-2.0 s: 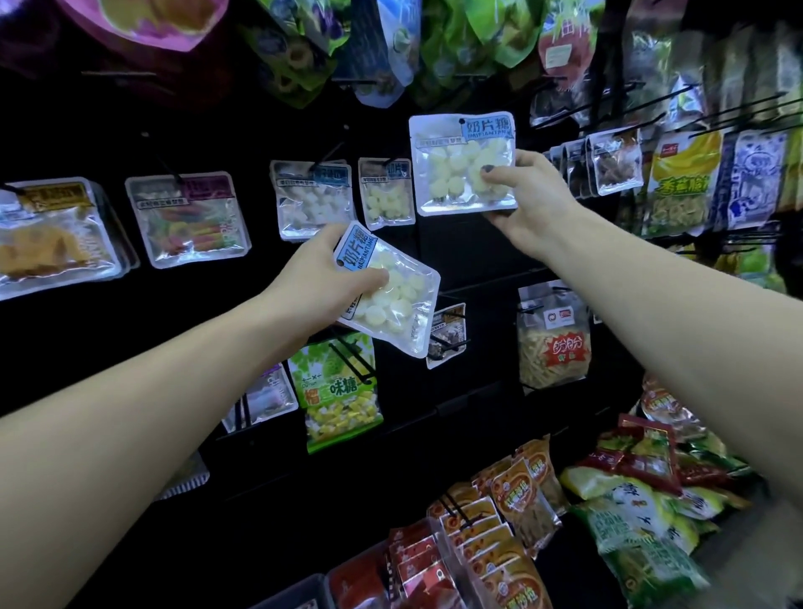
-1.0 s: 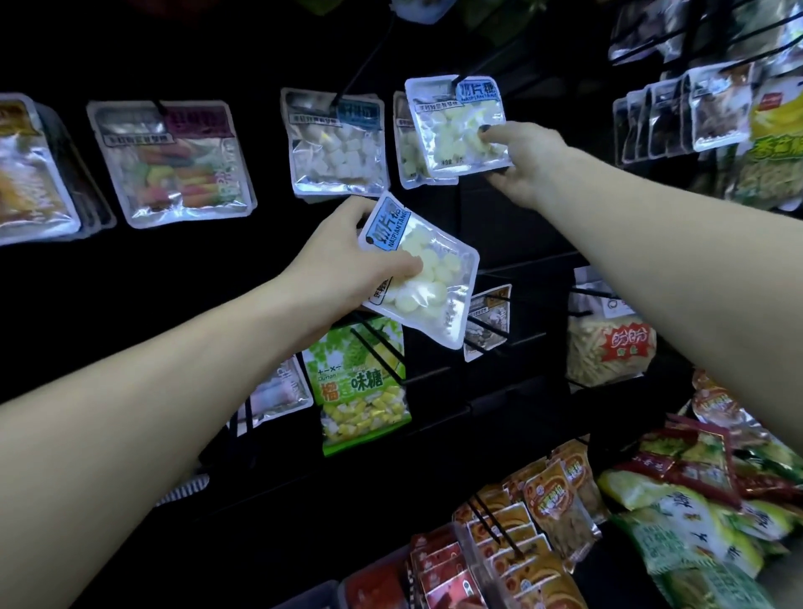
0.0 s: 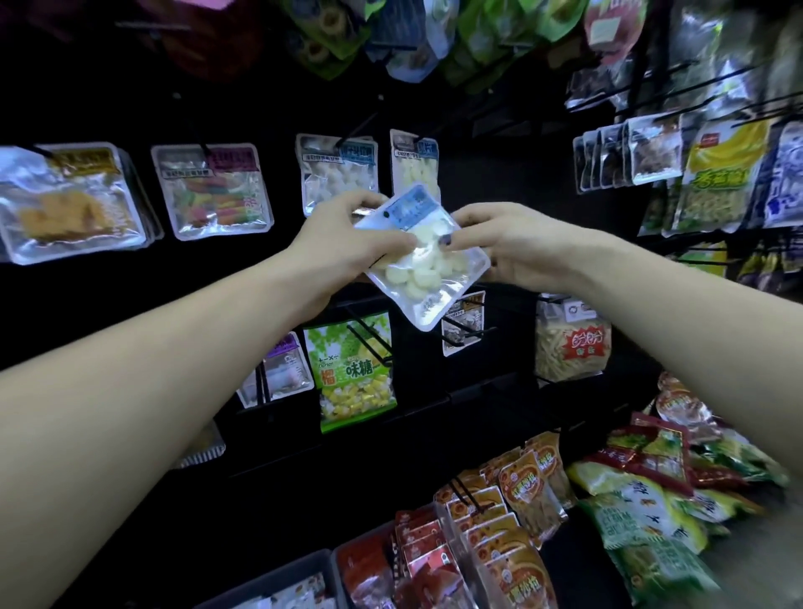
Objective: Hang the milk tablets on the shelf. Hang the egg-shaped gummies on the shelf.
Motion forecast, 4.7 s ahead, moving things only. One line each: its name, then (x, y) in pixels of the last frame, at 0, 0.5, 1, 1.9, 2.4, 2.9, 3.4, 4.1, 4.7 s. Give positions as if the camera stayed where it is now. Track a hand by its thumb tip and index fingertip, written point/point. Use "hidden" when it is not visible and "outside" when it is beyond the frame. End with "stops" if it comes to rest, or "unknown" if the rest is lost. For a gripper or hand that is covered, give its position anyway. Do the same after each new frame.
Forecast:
milk tablet packet: (422, 256) (470, 206) (501, 136) (501, 120) (486, 134) (441, 159) (414, 171) (388, 216) hidden
left hand: (415, 246)/(401, 214) (444, 214)/(419, 193) (474, 154)/(463, 123) (483, 135)/(465, 110) (469, 144)/(451, 126) unknown
right hand: (442, 247)/(433, 243) (486, 216)/(476, 203) (515, 151)/(513, 134) (517, 137)/(513, 128) (502, 145)/(502, 137) (457, 170)/(460, 157) (427, 184)/(444, 182) (399, 318)/(414, 312) outside

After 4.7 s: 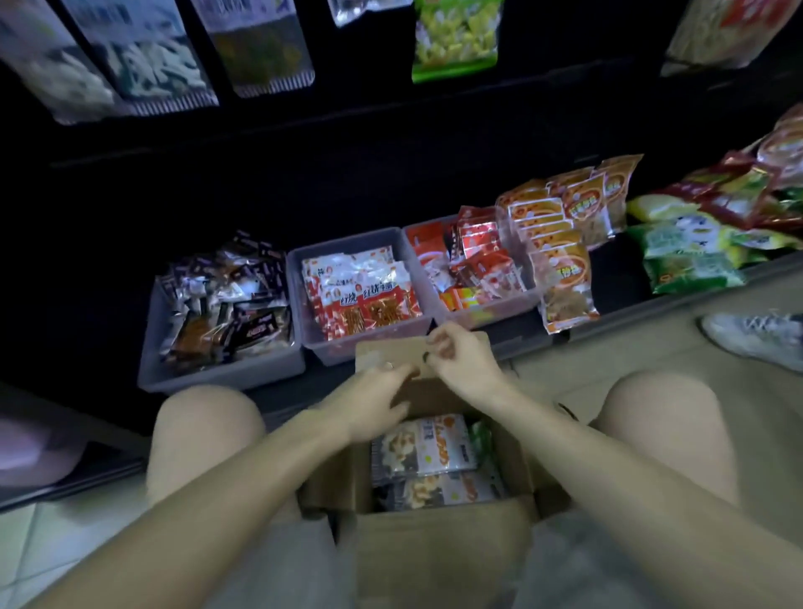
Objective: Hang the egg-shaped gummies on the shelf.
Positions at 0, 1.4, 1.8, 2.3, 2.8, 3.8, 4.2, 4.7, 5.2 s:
orange egg-shaped gummy packet: (424, 447) (424, 425) (425, 437) (428, 442) (440, 469) (434, 438) (431, 419) (255, 347) (57, 240)
left hand: (406, 401)/(413, 375) (410, 465)/(412, 417) (400, 452)/(402, 424) (404, 478)/(408, 440) (439, 508)/(421, 436) (428, 484)/(420, 419) (397, 411)/(379, 338) (266, 322)/(272, 294) (74, 229)/(100, 228)
right hand: (430, 356)/(426, 347) (435, 428)/(433, 429) (444, 443)/(448, 443) (446, 462)/(456, 454) (460, 491)/(457, 481) (452, 440)/(452, 435) (453, 404)/(454, 393) (286, 301)/(286, 257) (83, 260)/(151, 223)

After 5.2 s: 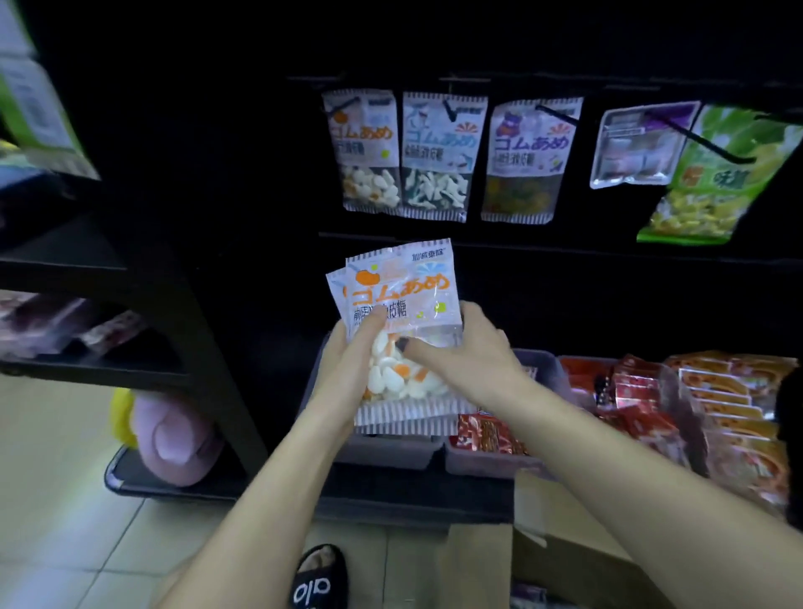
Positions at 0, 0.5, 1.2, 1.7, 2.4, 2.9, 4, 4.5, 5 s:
orange egg-shaped gummy packet: (404, 324) (388, 280) (340, 207) (327, 197) (342, 181) (362, 162) (341, 97) stops
orange egg-shaped gummy packet: hidden hidden (304, 314) (301, 318) (297, 321) (284, 293) (309, 285) (303, 182) (300, 182)
orange egg-shaped gummy packet: hidden hidden hidden hidden hidden hidden (277, 293) (313, 318) (319, 317)
left hand: (386, 308)/(387, 307) (343, 280)/(341, 282) (308, 306)/(301, 304) (315, 302)/(306, 302) (318, 314)/(309, 325) (323, 297)/(315, 308) (301, 276)/(305, 282) (289, 299)/(296, 300) (297, 291)/(301, 296)
right hand: (396, 339)/(433, 318) (399, 295)/(410, 274) (351, 233)/(364, 207) (335, 222)/(347, 195) (344, 193)/(358, 181) (361, 174)/(379, 174) (364, 301)/(364, 293) (359, 205)/(357, 192) (350, 198)/(350, 191)

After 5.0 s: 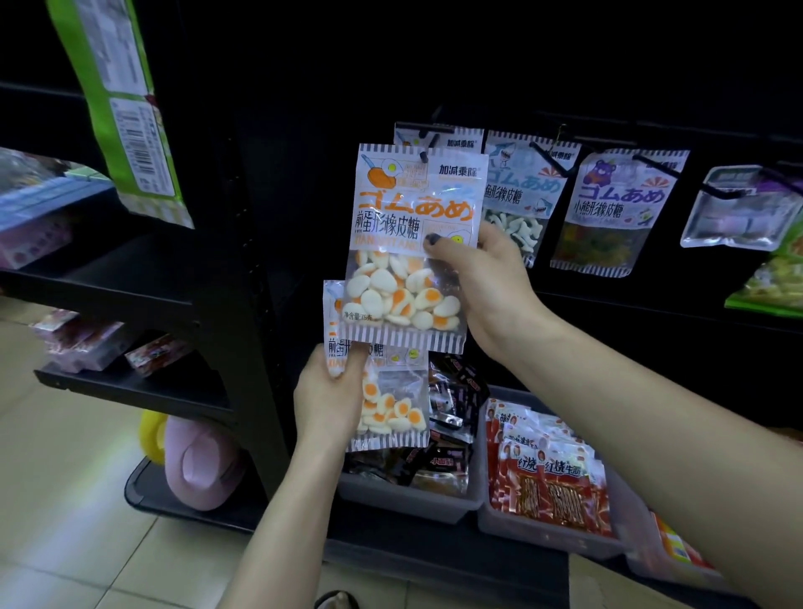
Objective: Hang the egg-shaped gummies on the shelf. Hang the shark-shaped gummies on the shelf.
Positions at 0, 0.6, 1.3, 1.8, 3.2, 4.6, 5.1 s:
orange egg-shaped gummy packet: (413, 249) (426, 203) (444, 173) (444, 173) (444, 173) hidden hidden
orange egg-shaped gummy packet: (378, 367) (376, 362) (395, 345) (421, 298) (418, 234) (435, 197) (435, 197)
left hand: (358, 336)/(360, 341) (357, 332)/(357, 345) (375, 324)/(379, 325) (394, 267)/(398, 268) (402, 201)/(392, 236) (595, 607)/(574, 542) outside
right hand: (431, 245)/(431, 237) (436, 202)/(454, 201) (452, 259)/(464, 275) (442, 275)/(435, 253) (433, 218)/(431, 220) (629, 565)/(632, 565) outside

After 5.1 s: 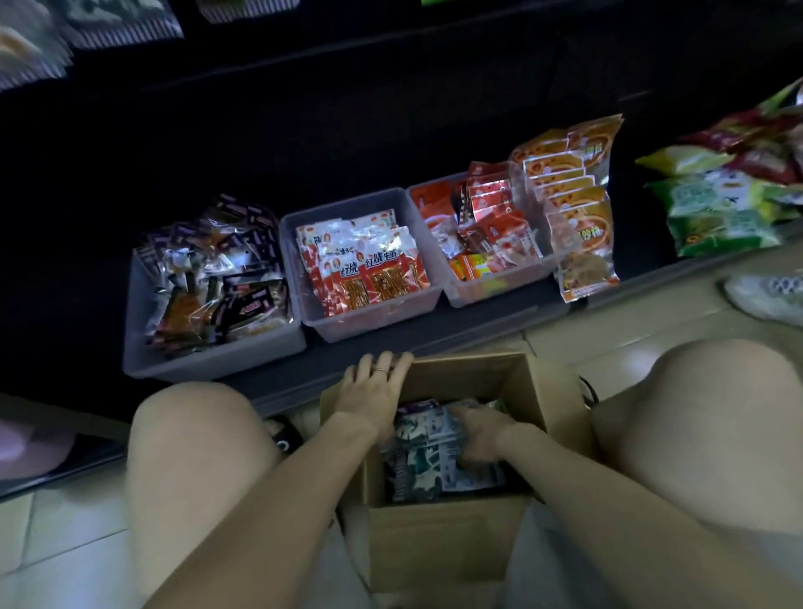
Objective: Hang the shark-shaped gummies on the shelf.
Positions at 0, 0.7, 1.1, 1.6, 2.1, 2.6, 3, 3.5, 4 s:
blue shark-shaped gummy packet: hidden hidden hidden (430, 411) (383, 452) (295, 392) (227, 303) (160, 238) (72, 123)
left hand: (387, 419)/(405, 349) (386, 420)/(404, 346) (385, 421)/(404, 345) (435, 421)/(412, 348) (411, 348)/(412, 345) (307, 311)/(333, 316) (187, 236)/(210, 228) (50, 172)/(134, 188) (44, 159)/(80, 166)
right hand: (459, 462)/(449, 409) (447, 444)/(416, 407) (462, 420)/(438, 392) (465, 392)/(435, 383) (452, 377)/(433, 377) (394, 301)/(342, 300) (307, 263)/(300, 194) (190, 237)/(221, 217) (146, 131)/(151, 107)

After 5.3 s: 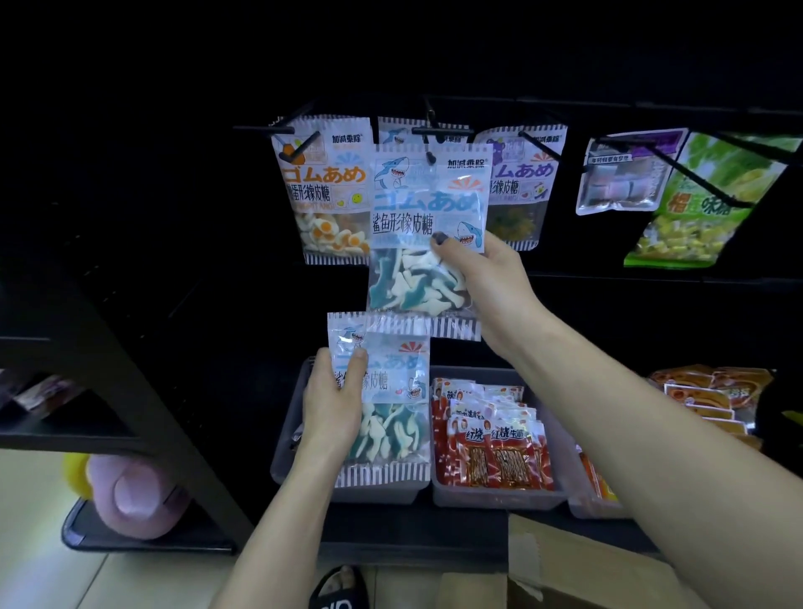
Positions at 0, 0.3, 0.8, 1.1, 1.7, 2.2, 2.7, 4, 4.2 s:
blue shark-shaped gummy packet: (429, 240) (425, 209) (424, 191) (423, 184) (423, 184) (423, 184) (423, 184) hidden hidden
blue shark-shaped gummy packet: (381, 401) (379, 379) (383, 352) (383, 349) (445, 332) (425, 249) (421, 221) (456, 154) (456, 154)
blue shark-shaped gummy packet: hidden hidden hidden hidden (364, 364) (374, 373) (367, 382) (410, 351) (426, 291)
left hand: (359, 345)/(359, 351) (363, 338)/(357, 344) (373, 321)/(365, 324) (369, 319)/(369, 321) (335, 320)/(335, 313) (341, 328)/(354, 330) (339, 334)/(346, 352) (374, 295)/(383, 312) (393, 221)/(385, 224)
right hand: (434, 238)/(434, 235) (430, 214)/(431, 218) (422, 190)/(432, 214) (435, 240)/(464, 259) (440, 348)/(447, 322) (422, 276)/(431, 245) (418, 247)/(426, 229) (432, 324)/(422, 321) (452, 260)/(441, 259)

